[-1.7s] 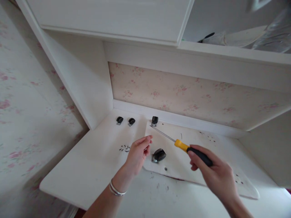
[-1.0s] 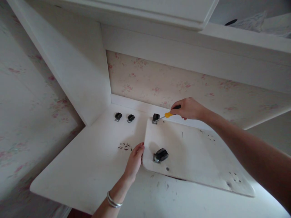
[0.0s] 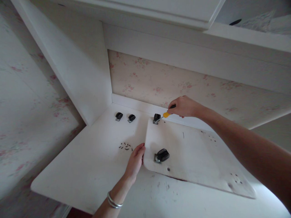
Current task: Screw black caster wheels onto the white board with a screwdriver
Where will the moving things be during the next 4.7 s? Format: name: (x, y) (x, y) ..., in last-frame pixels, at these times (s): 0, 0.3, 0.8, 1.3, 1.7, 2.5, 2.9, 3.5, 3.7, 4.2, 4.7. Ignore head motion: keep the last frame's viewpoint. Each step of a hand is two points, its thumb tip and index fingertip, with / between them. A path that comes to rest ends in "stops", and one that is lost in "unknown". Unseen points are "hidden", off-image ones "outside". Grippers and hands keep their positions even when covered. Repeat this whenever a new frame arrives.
yellow and black screwdriver: (166, 114) (165, 113) (161, 110) (158, 109) (158, 109) (157, 109) (156, 109) (158, 111) (157, 111) (155, 114) (155, 114)
right hand: (169, 111)/(170, 113) (167, 110)/(169, 112) (165, 108)/(161, 102) (156, 101)/(157, 98) (155, 102)/(155, 98) (155, 101)/(154, 97) (155, 105)/(154, 99) (156, 103)/(156, 98) (150, 102)/(157, 99) (153, 109)/(150, 103) (150, 109)/(154, 102)

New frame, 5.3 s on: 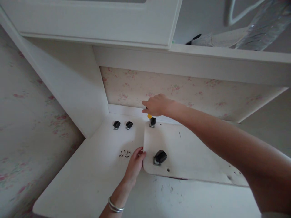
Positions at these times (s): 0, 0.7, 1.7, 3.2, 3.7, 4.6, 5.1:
left hand: (145, 152)/(144, 148) (154, 117)/(151, 114) (156, 117)/(152, 116) (153, 116)/(154, 115) (151, 115)/(151, 116) stops
right hand: (143, 111)/(145, 105) (146, 109)/(151, 105) (145, 109)/(154, 108) (148, 110)/(151, 105) (147, 110)/(148, 105) stops

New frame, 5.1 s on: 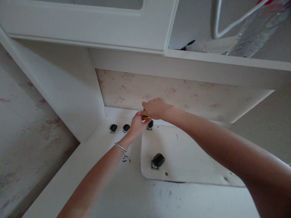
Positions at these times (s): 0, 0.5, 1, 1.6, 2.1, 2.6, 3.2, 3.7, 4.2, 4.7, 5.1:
yellow and black screwdriver: (147, 118) (148, 118) (148, 118) (149, 118) (148, 120) (150, 119) (153, 120) (150, 119) (151, 117) (153, 117) (154, 118)
left hand: (150, 119)/(148, 117) (151, 120)/(149, 116) (151, 120)/(149, 117) (151, 120)/(150, 118) (152, 121)/(150, 119) (143, 131)/(145, 133) (146, 139)/(148, 138) stops
right hand: (139, 111)/(146, 107) (141, 111)/(147, 107) (141, 111)/(148, 108) (143, 111)/(149, 107) (143, 113)/(151, 111) (147, 113)/(151, 108) (151, 113)/(160, 111) (146, 113)/(153, 108) (148, 111)/(151, 106) unknown

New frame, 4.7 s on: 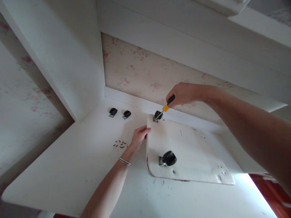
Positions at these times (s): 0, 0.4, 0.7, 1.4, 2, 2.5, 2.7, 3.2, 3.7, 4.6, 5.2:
yellow and black screwdriver: (165, 109) (166, 109) (171, 113) (198, 138) (195, 141) (188, 135) (184, 141) (176, 147) (175, 149) (179, 147) (180, 150)
white board with casters: (189, 151) (189, 151) (188, 151) (190, 150) (190, 151) (190, 155) (191, 160) stops
small dark screw: hidden hidden (158, 124) (172, 134) (170, 136) (161, 127) (156, 132) hidden hidden hidden hidden
left hand: (151, 130)/(153, 130) (152, 129)/(153, 130) (148, 125)/(149, 129) (155, 120)/(152, 122) (153, 120)/(149, 123) (150, 125)/(146, 131) (147, 131)/(144, 138) (146, 135)/(142, 142) stops

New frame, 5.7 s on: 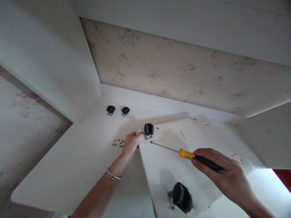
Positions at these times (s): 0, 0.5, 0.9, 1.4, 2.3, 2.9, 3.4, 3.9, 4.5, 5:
yellow and black screwdriver: (186, 154) (184, 155) (184, 153) (180, 147) (179, 148) (179, 148) (178, 148) (178, 148) (181, 148) (183, 148)
right hand: (195, 162)/(194, 156) (194, 162)/(193, 156) (194, 161)/(192, 155) (188, 150)/(187, 147) (186, 150)/(185, 147) (186, 150)/(184, 146) (185, 152)/(185, 147) (185, 153)/(184, 149) (190, 153)/(189, 149) (191, 153)/(190, 149)

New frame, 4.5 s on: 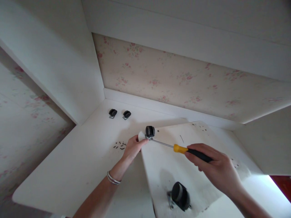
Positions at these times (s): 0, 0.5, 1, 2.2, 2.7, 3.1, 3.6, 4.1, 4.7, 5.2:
yellow and black screwdriver: (180, 149) (181, 149) (179, 148) (178, 145) (178, 145) (177, 144) (177, 143) (178, 143) (181, 144) (178, 143)
right hand: (187, 153)/(187, 150) (188, 153)/(188, 150) (186, 152)/(186, 149) (185, 150)/(184, 146) (186, 150)/(184, 146) (185, 148)/(184, 145) (184, 145)/(184, 143) (185, 145)/(185, 142) (188, 147)/(189, 144) (185, 146)/(185, 144)

